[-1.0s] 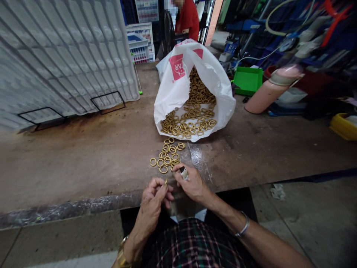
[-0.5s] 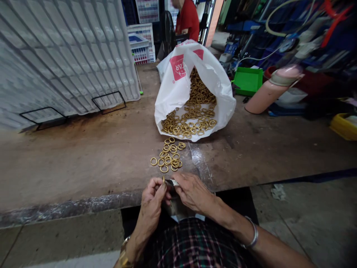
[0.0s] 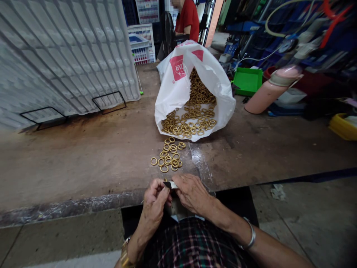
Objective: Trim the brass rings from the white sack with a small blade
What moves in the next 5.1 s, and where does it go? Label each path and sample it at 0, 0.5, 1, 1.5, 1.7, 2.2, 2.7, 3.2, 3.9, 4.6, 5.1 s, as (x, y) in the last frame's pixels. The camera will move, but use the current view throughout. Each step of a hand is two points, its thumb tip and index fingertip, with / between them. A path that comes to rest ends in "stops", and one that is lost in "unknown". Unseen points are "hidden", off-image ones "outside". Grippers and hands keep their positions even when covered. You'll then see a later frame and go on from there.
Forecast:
small blade with white-wrapped handle: (172, 185) (173, 185) (174, 188) (184, 153) (179, 153) (185, 158) (181, 170) (180, 170) (177, 181) (172, 155) (177, 162)
brass ring: hidden hidden hidden hidden hidden (176, 162) (169, 173) (172, 177) (170, 180) hidden hidden
left hand: (169, 186)/(168, 190) (170, 187)/(169, 192) (170, 191)/(169, 196) (170, 185)/(172, 190) (169, 187)/(168, 182) (167, 172)/(164, 173) (170, 175)/(170, 180) (171, 178)/(172, 185) (173, 179)/(172, 187) (167, 181)/(169, 181) (161, 169)/(161, 168)
right hand: (179, 188)/(173, 188) (181, 189)/(175, 188) (179, 189)/(175, 188) (184, 154)/(183, 154) (179, 154)/(178, 152) (180, 157)/(180, 159) (173, 169)/(173, 174) (174, 171)/(175, 178) (183, 182)/(176, 179) (170, 157)/(171, 156) (172, 163)/(169, 162)

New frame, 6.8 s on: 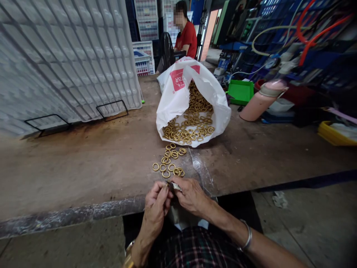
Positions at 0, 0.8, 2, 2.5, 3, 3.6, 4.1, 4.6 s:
small blade with white-wrapped handle: (175, 186) (180, 166) (178, 169) (179, 172) (174, 182) (174, 171) (154, 164) hidden
handful of brass rings: hidden (170, 216) hidden hidden hidden hidden (153, 205) (143, 200)
brass ring: (168, 185) (175, 194) hidden hidden hidden hidden hidden hidden
brass ring: hidden hidden (167, 174) (170, 180) (168, 183) (175, 192) hidden hidden
left hand: (168, 186)/(168, 192) (174, 193)/(179, 205) (166, 175)/(167, 178) (169, 181)/(171, 185) (168, 182)/(169, 187) (172, 193)/(173, 203) (155, 188)/(157, 188) (146, 182)/(147, 183)
right hand: (178, 190)/(171, 190) (182, 169)/(177, 167) (170, 172)/(171, 173) (172, 174)/(174, 180) (178, 185)/(173, 184) (179, 174)/(174, 170) (155, 167)/(157, 164) unknown

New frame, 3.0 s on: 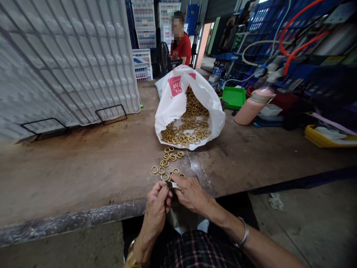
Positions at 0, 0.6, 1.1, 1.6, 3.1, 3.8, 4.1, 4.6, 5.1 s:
small blade with white-wrapped handle: (173, 185) (173, 174) (153, 166) hidden (171, 184) (170, 174) (159, 172) (168, 169) (171, 174)
handful of brass rings: hidden hidden (153, 207) (143, 203) (160, 205) (162, 208) (155, 206) (151, 200) (151, 197)
brass ring: (168, 185) (174, 194) hidden hidden hidden hidden hidden hidden hidden
brass ring: (155, 170) (155, 170) hidden hidden (163, 185) (166, 189) hidden hidden hidden
brass ring: hidden hidden hidden hidden hidden hidden hidden (160, 171) (161, 182)
left hand: (168, 183)/(168, 189) (171, 194)/(173, 205) (155, 190)/(157, 190) (146, 184)/(147, 185) (163, 187)/(163, 192) (165, 191)/(167, 199) (156, 188)/(157, 191) (153, 183)/(153, 183) (162, 183)/(162, 187)
right hand: (177, 187)/(172, 186) (178, 176)/(173, 173) (154, 170)/(156, 167) unknown

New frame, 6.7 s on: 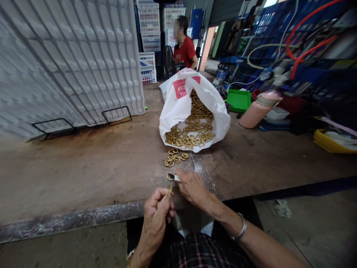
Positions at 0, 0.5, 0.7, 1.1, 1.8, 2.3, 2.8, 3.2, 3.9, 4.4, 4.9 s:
small blade with white-wrapped handle: (175, 177) (179, 158) (179, 158) (178, 169) (181, 179) (178, 182) (183, 180) (183, 181) (175, 190) (172, 185) (173, 159)
handful of brass rings: hidden (161, 206) (159, 204) (163, 198) (159, 203) (166, 211) (169, 209) hidden hidden hidden (159, 207)
brass ring: hidden hidden hidden (170, 173) (171, 190) (170, 188) (173, 186) (174, 186) (169, 189) (167, 189) hidden
left hand: (169, 191)/(170, 198) (164, 189)/(164, 189) (161, 188)/(162, 189) (165, 180)/(165, 180) (172, 190)/(173, 194) (171, 190)/(171, 196) (174, 188)/(173, 193) (176, 187)/(176, 195) (169, 188)/(170, 194) (168, 193)/(169, 199) (161, 190)/(163, 191)
right hand: (181, 183)/(176, 179) (179, 159)/(179, 157) (180, 160)/(178, 159) (178, 171)/(174, 169) (173, 183)/(177, 195) (171, 181)/(174, 189) (174, 182)/(171, 185) (175, 182)/(174, 189) (180, 193)/(174, 193) (181, 187)/(175, 183) (174, 162)/(170, 158)

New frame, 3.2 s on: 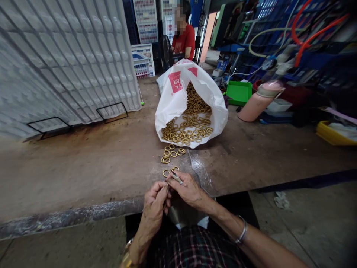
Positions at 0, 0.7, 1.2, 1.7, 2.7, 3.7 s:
small blade with white-wrapped handle: (177, 178) (170, 187) (167, 181) (169, 156) (170, 147) (172, 152)
handful of brass rings: hidden hidden hidden (153, 204) (153, 203) (144, 200)
brass ring: (168, 183) (163, 186) (160, 187) hidden hidden hidden
left hand: (169, 185)/(170, 192) (163, 185)/(165, 191) (161, 190)/(163, 196) (154, 187)/(157, 189) (152, 189)/(154, 190) (145, 186)/(146, 187)
right hand: (169, 179)/(168, 186) (175, 189)/(169, 189) (176, 183)/(170, 179) (169, 158)/(166, 155) (172, 149)/(172, 148) (173, 154)/(174, 153)

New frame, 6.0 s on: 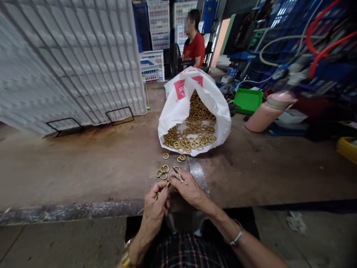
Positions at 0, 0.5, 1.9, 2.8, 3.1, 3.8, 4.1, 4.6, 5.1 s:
small blade with white-wrapped handle: (178, 175) (175, 180) (173, 183) (169, 192) (172, 172) (165, 154) (165, 156) (162, 157) (159, 179)
handful of brass rings: (157, 197) (158, 213) (159, 212) (158, 219) (158, 221) (145, 206) (143, 205) (145, 204) (146, 202)
brass ring: (168, 184) (165, 190) (164, 190) (160, 190) (164, 195) hidden hidden hidden hidden
brass ring: (166, 156) (166, 156) (166, 156) (166, 156) (166, 156) (163, 157) (163, 161) (161, 162) (151, 183)
left hand: (168, 185)/(169, 187) (164, 193)/(165, 194) (164, 191)/(166, 197) (160, 190)/(161, 199) (161, 195)/(163, 205) (149, 190)/(151, 191) (146, 188)/(147, 193) (149, 186)/(151, 186) (148, 182)/(151, 185)
right hand: (170, 177)/(171, 184) (167, 183)/(168, 191) (165, 183)/(168, 192) (173, 194)/(168, 191) (177, 175)/(173, 172) (167, 157)/(169, 154) (166, 159)/(167, 156) (163, 160)/(163, 157) (154, 180)/(154, 182)

